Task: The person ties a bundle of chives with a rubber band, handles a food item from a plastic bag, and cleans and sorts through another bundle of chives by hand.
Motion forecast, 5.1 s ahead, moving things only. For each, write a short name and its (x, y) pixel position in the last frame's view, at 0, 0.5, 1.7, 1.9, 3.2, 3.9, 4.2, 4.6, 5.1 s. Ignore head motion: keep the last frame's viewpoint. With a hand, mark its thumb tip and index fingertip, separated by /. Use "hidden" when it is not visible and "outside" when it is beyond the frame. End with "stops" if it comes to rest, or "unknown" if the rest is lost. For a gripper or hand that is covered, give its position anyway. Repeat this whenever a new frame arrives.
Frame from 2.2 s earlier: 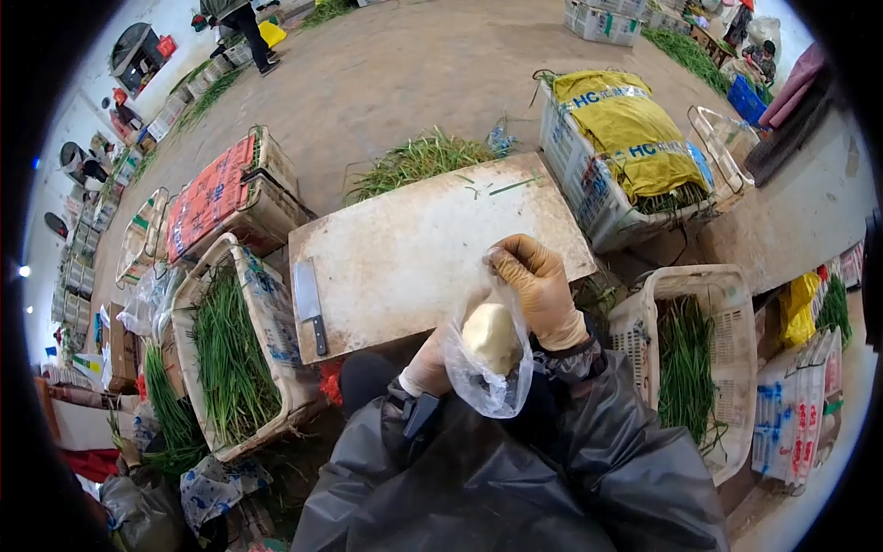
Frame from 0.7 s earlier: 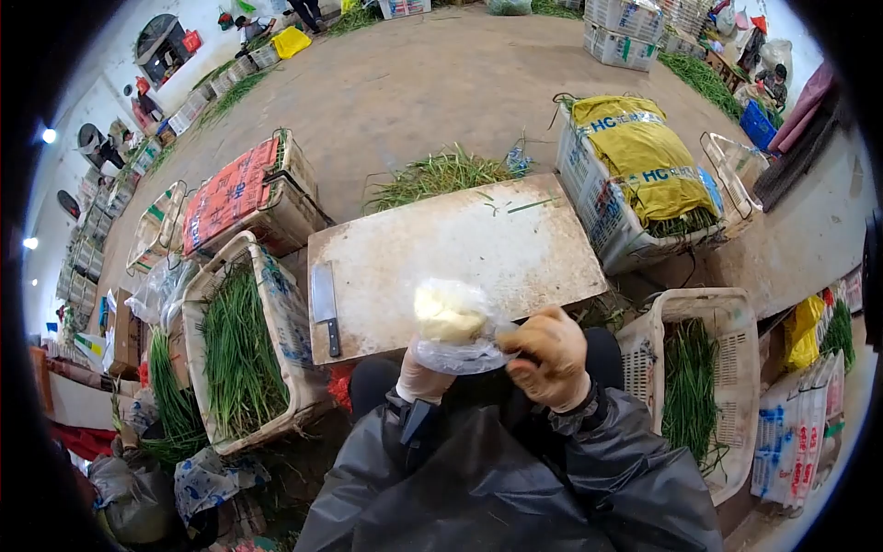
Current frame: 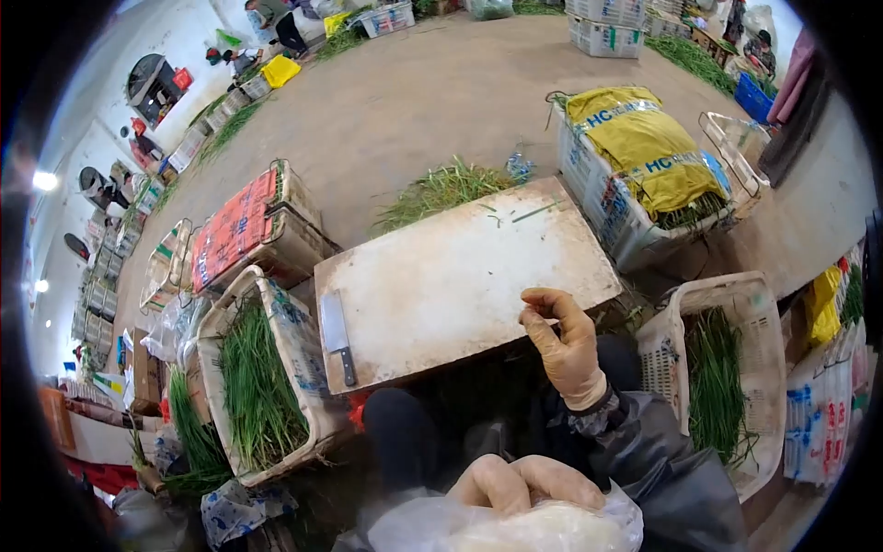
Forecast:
steamed bun in clear plastic bag: (517, 531) (457, 520) (449, 467) (421, 405) (387, 340) (340, 321) (350, 326) stops
left hand: (475, 520)/(515, 504) (491, 526)/(547, 500) (376, 433)/(418, 376) (377, 413)/(384, 340) (377, 348)/(381, 323) (352, 329)/(328, 319) (356, 334)/(332, 326) (358, 348)/(331, 327) (327, 392)/(301, 377)
right hand: (526, 320)/(526, 299) (506, 316)/(508, 298) (486, 319)/(485, 307) (459, 375)/(448, 362) (400, 343)/(395, 321) (415, 345)/(410, 322) (414, 345)/(414, 321) (423, 347)/(422, 320) (607, 316)/(612, 289)

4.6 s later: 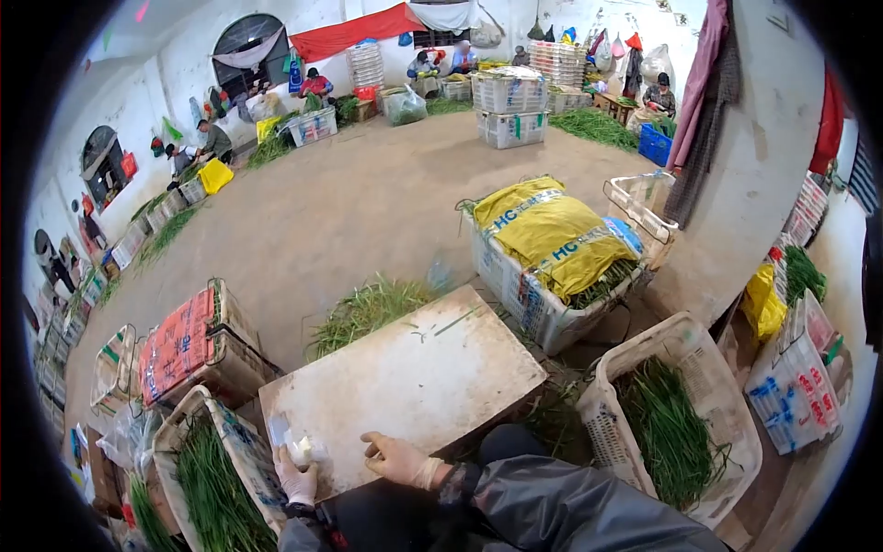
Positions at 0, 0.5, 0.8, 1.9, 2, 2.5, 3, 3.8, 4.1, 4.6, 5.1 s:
red tying band: hidden hidden hidden hidden hidden hidden (321, 511) (536, 455) (517, 439) (505, 434) (488, 438)
left hand: (311, 465)/(283, 447) (290, 506)/(263, 493) (286, 516)/(289, 523) (305, 510)/(304, 512) (314, 513)/(312, 514) (351, 510)/(349, 512) (322, 507)/(322, 506) (489, 477)/(499, 469) (507, 450)/(510, 444) (500, 441)/(498, 434) (486, 449)/(483, 446)
right hand: (369, 459)/(364, 436) (524, 408)/(524, 385) (615, 445)/(625, 415) (622, 451)/(636, 429) (622, 450)/(637, 428) (624, 450)/(637, 429) (623, 452)/(636, 430) (598, 433)/(597, 401) (524, 452)/(515, 427) (510, 441)/(507, 432) (490, 445)/(487, 438)

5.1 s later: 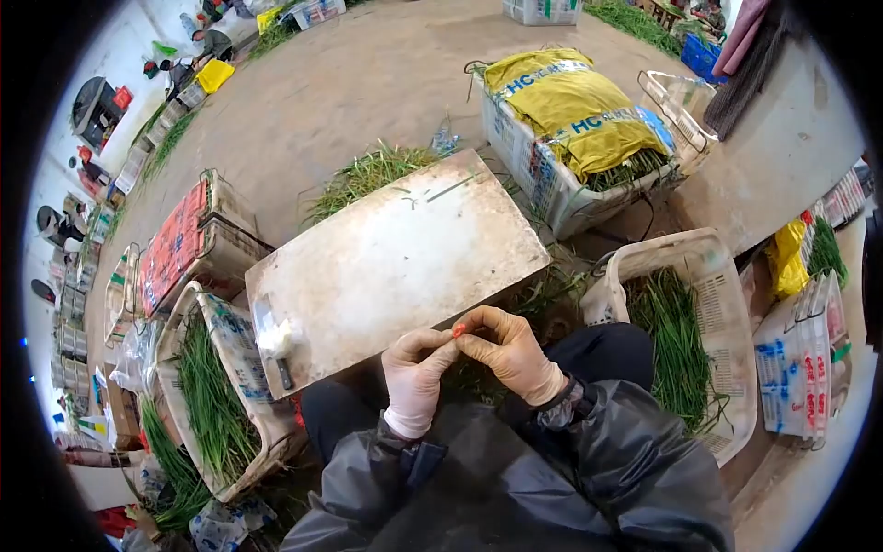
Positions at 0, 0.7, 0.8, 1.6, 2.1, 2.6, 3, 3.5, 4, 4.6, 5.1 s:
red tying band: (458, 331) (447, 347) (449, 348) (453, 347) (451, 341) (537, 320) (471, 373) (533, 320) (448, 345) (421, 313) (408, 276)
left hand: (456, 345)/(452, 341) (430, 348)/(430, 332) (435, 354)/(434, 342) (442, 349)/(438, 328) (449, 349)/(441, 329) (451, 355)/(452, 348) (451, 347)/(455, 351) (450, 364)/(451, 351) (444, 356)/(445, 353) (390, 324)/(382, 326) (349, 309)/(337, 317)
right hand: (459, 341)/(457, 331) (445, 356)/(444, 347) (448, 359)/(446, 348) (459, 349)/(458, 339) (458, 355)/(457, 345) (461, 357)/(466, 350) (460, 351)/(462, 347) (460, 362)/(467, 353) (452, 359)/(454, 350) (461, 304)/(461, 299) (485, 247)/(477, 240)

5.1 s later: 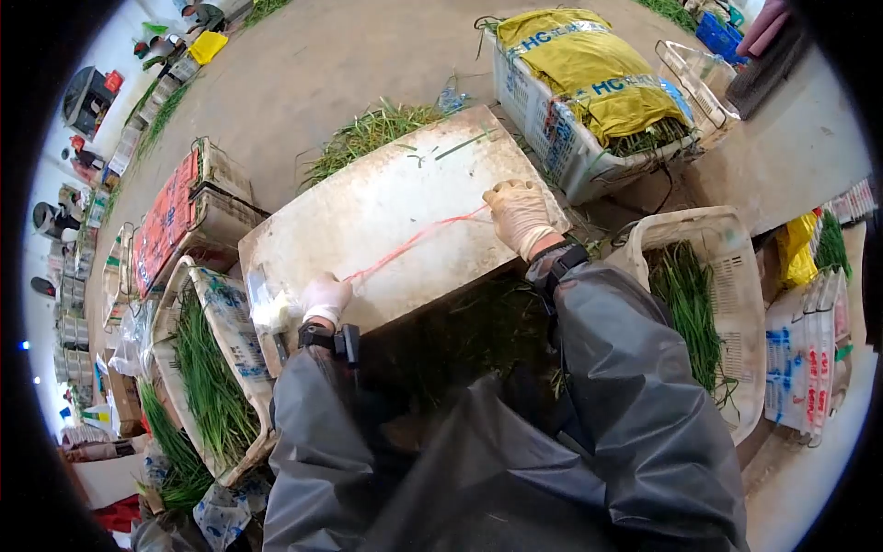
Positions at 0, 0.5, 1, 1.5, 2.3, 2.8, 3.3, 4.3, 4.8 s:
bunch of green chives: hidden hidden hidden hidden (688, 293) (687, 295) (686, 293) (685, 341) (707, 319)
left hand: (349, 277)/(337, 287) (330, 279)/(304, 255) (419, 277)/(404, 242) (522, 260)/(523, 239) (522, 228)/(521, 216) (528, 226)/(518, 218) (538, 229)/(530, 221) (513, 265)/(515, 252) (517, 266)/(516, 253)
right hand: (501, 210)/(493, 202) (701, 271)/(712, 242) (710, 408)/(723, 403) (684, 324)/(701, 311) (689, 293)/(698, 285) (686, 300)/(708, 289) (687, 301)/(700, 290) (656, 346)/(659, 334) (676, 310)/(685, 301)

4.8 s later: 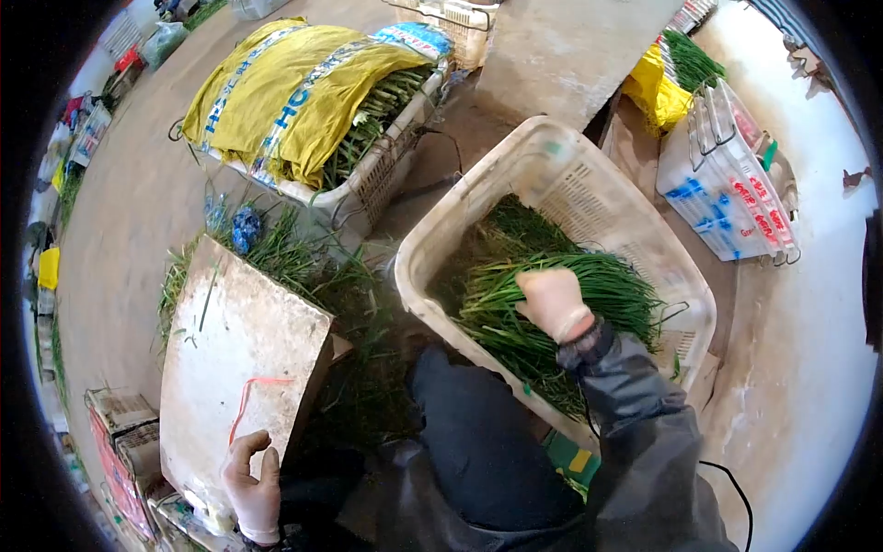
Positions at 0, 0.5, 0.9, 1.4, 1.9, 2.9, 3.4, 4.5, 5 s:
bunch of green chives: (568, 290) (568, 288) (568, 298) (617, 342) (581, 384) (688, 313) (666, 251) (221, 423) (242, 406)
left hand: (271, 455)/(264, 440) (266, 452)/(259, 435) (265, 460)/(260, 447) (304, 490)/(292, 463) (597, 384)/(543, 340) (335, 511)/(286, 469) (255, 443)/(226, 427) (248, 470)/(267, 448) (284, 472)/(308, 453)
right hand: (520, 308)/(526, 289) (489, 303)/(464, 269) (525, 293)/(507, 245) (619, 322)/(597, 266) (578, 407)/(566, 348) (733, 233)/(740, 195) unknown

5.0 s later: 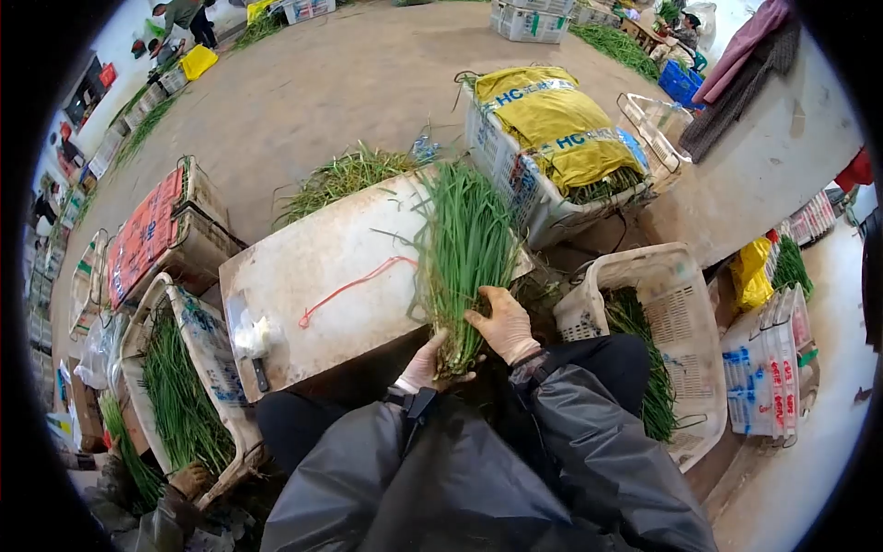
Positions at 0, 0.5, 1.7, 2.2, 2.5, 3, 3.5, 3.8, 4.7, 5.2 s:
yellowed chive leaf: hidden (489, 301) (556, 285) (521, 280) (511, 301) hidden hidden hidden hidden hidden
left hand: (441, 329)/(468, 331) (464, 351)/(472, 339) (464, 347)/(471, 341) (462, 344)/(479, 341) (467, 349)/(479, 342) (471, 353)/(478, 343) (478, 354)/(482, 341) (486, 356)/(482, 340) (462, 332)/(480, 337) (471, 329)/(485, 332)
right hand: (469, 313)/(486, 286) (483, 293)/(483, 298) (619, 210)/(613, 206) (538, 258)/(532, 258) (526, 280)/(522, 279) (483, 345)/(488, 335) (493, 316)/(492, 320) (459, 326)/(474, 318) (486, 326)/(485, 320) (478, 322)/(485, 321)

